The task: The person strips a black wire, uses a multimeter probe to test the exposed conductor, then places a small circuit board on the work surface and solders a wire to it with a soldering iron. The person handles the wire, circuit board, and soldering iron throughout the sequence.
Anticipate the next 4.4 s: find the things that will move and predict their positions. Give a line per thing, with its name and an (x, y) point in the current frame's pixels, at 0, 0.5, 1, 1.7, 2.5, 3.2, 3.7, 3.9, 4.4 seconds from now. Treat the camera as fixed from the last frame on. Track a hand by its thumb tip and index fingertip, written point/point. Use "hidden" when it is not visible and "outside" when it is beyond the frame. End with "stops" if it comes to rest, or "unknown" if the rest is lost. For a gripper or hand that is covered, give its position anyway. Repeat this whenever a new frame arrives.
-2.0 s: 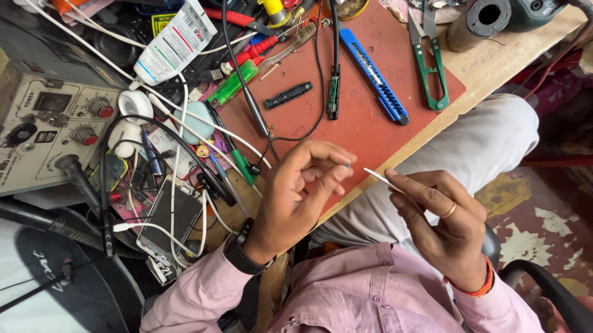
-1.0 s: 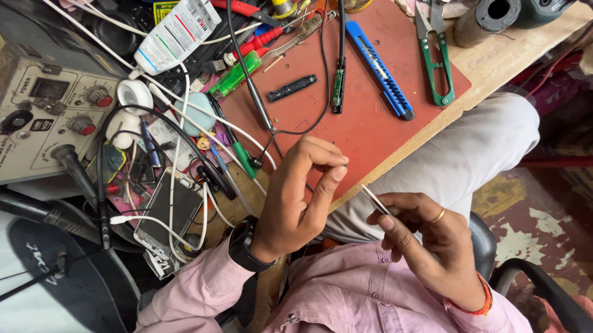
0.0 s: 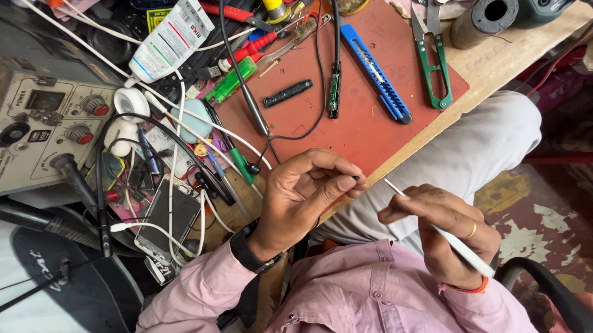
metal tweezers: (443, 232) (395, 205) (374, 188) (374, 188) (371, 187) (369, 185) (383, 206) (385, 198) (382, 208)
left hand: (348, 183)/(352, 173) (345, 175)/(347, 165) (348, 179)/(352, 172) (348, 182)/(352, 174) (347, 180)/(352, 173) (346, 177)/(353, 168) (355, 189)/(359, 172) (355, 187)/(358, 173) (359, 193)/(362, 179)
right hand: (422, 227)/(403, 199) (394, 215)/(399, 184) (395, 208)/(387, 181) (412, 212)/(388, 184) (418, 217)/(385, 184) (425, 218)/(387, 179) (406, 212)/(383, 213) (411, 212)/(387, 183) (394, 221)/(377, 214)

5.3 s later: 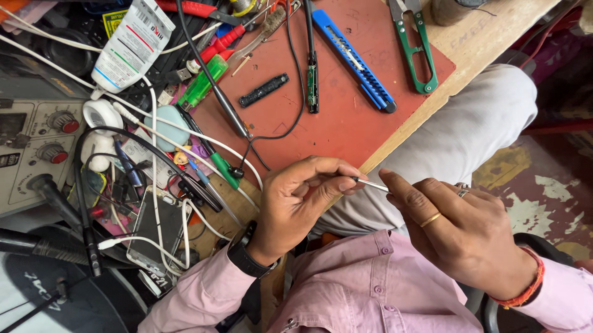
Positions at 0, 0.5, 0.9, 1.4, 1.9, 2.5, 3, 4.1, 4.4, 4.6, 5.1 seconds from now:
metal tweezers: (378, 187) (379, 198) (385, 206) (391, 208) (385, 204) (385, 210) (389, 208) (436, 189) (418, 187) (407, 187) (441, 178)
tiny black earphone part: (355, 179) (360, 187) (365, 194) (371, 203) (366, 198) (366, 204) (371, 202) (368, 204) (374, 203) (378, 202) (387, 200)
left hand: (345, 182)/(354, 172) (351, 192)/(359, 174) (362, 197)/(366, 190) (363, 210)/(373, 195) (357, 205)/(365, 190) (356, 209)/(366, 196) (359, 210)/(369, 196) (357, 199)/(357, 190) (355, 208)/(350, 196) (364, 221)/(362, 204) (328, 187)/(327, 179)
right hand: (399, 194)/(388, 169) (393, 212)/(380, 203) (399, 206)/(388, 231) (403, 215)/(395, 191) (429, 198)/(397, 181) (405, 214)/(390, 185) (396, 211)/(389, 188) (415, 208)/(408, 197) (375, 213)/(375, 202) (375, 211)/(377, 207) (391, 208)/(390, 197)

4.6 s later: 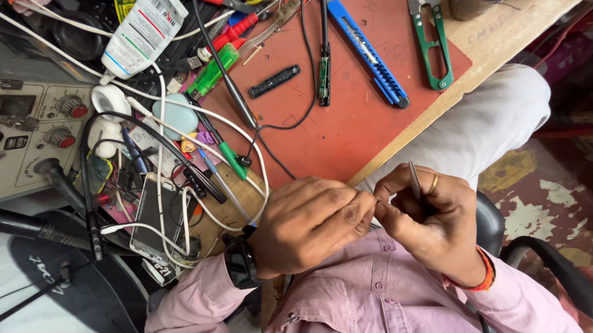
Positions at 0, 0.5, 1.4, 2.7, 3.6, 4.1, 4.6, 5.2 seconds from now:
metal tweezers: (415, 184) (450, 176) hidden (382, 44) stops
tiny black earphone part: (385, 198) (393, 196) hidden hidden (265, 143) (274, 142) (282, 141) (304, 150)
thin black wire: (315, 87) (315, 87) (315, 87) (315, 87) (328, 76) (300, 64) (318, 187) (321, 203)
worn clear toothbrush: (271, 31) (271, 31) (271, 31) (271, 31) (271, 31) (265, 37) (273, 52) (273, 52)
left hand: (371, 216)/(370, 199) (336, 181)/(336, 172) (342, 189)/(344, 163) (216, 166)/(221, 151) (267, 155)/(253, 138) (273, 150)/(262, 133) (278, 151)/(276, 131) (297, 159)/(296, 139)
right hand: (381, 207)/(383, 204) (398, 205)/(397, 194) (371, 194)/(368, 177) (368, 74)/(370, 58) outside outside (356, 149)/(373, 134) (334, 151)/(352, 134)

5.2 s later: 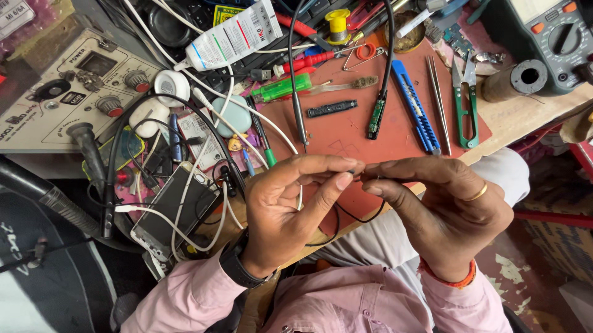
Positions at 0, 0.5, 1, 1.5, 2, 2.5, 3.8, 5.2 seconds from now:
tiny black earphone part: (352, 172) (358, 181) (361, 185) (360, 186) (361, 186) (365, 188) (370, 199) hidden
thin black wire: (363, 220) (364, 220) (365, 223) (365, 223) (368, 220) (373, 215) (377, 217) (411, 210)
left hand: (343, 178)/(347, 161) (348, 187)/(350, 172) (350, 193)/(349, 179) (347, 194)/(349, 180) (347, 194)/(350, 178) (350, 194)/(355, 181) (359, 204)/(354, 174) (370, 215)/(373, 205)
right hand: (377, 178)/(399, 166) (372, 180)/(394, 171) (370, 187)/(389, 178) (363, 190)/(389, 182) (369, 189)/(386, 174) (367, 190)/(403, 171) (374, 201)/(453, 148) (389, 207)/(399, 198)

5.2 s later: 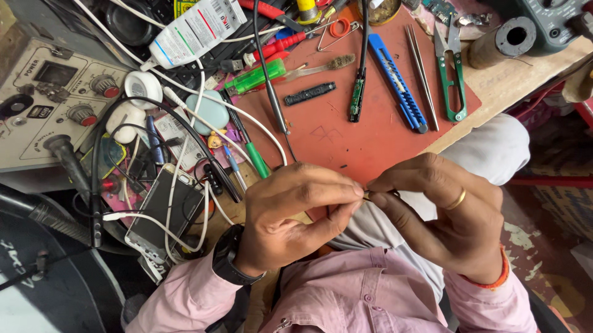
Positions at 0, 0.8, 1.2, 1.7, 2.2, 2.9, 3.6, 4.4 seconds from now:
thin black wire: (395, 192) (296, 163) (296, 161) (314, 177) (319, 228) (324, 223) (328, 223) hidden
small green circuit board: (357, 99) (357, 99) (357, 99) (357, 99) (357, 99) (365, 100) (370, 123) (369, 142)
left hand: (356, 200)/(355, 191) (360, 205)/(359, 190) (361, 210)/(365, 195) (370, 226)/(375, 211) (323, 200)/(322, 184) (334, 162)/(331, 151) (357, 161)/(356, 147) (365, 179)/(361, 169)
right hand: (376, 190)/(384, 180) (376, 195)/(384, 189) (380, 202)/(390, 191) (390, 218)/(394, 207) (383, 145)/(385, 137) (363, 112)/(373, 84) (382, 138)/(399, 100) (412, 170)/(422, 157)

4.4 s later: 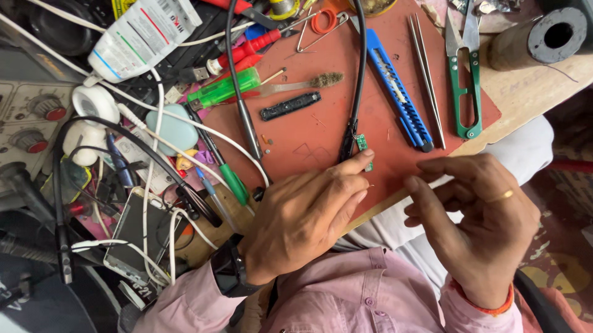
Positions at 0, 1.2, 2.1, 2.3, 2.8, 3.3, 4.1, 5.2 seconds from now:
small green circuit board: (364, 152) (362, 158) (362, 160) (361, 161) (362, 162) (360, 161) (363, 165) (366, 163)
left hand: (360, 193)/(355, 184) (354, 202)/(351, 192) (356, 201)/(352, 193) (355, 201)/(350, 194) (356, 199)/(350, 194) (356, 202)/(353, 188) (361, 216)/(359, 192) (359, 217)/(362, 199)
right hand: (414, 181)/(427, 166) (390, 202)/(406, 186) (407, 193)/(419, 181) (419, 194)/(440, 189) (401, 204)/(415, 189) (374, 199)/(383, 180) (367, 210)/(381, 200) (374, 211)/(383, 200)

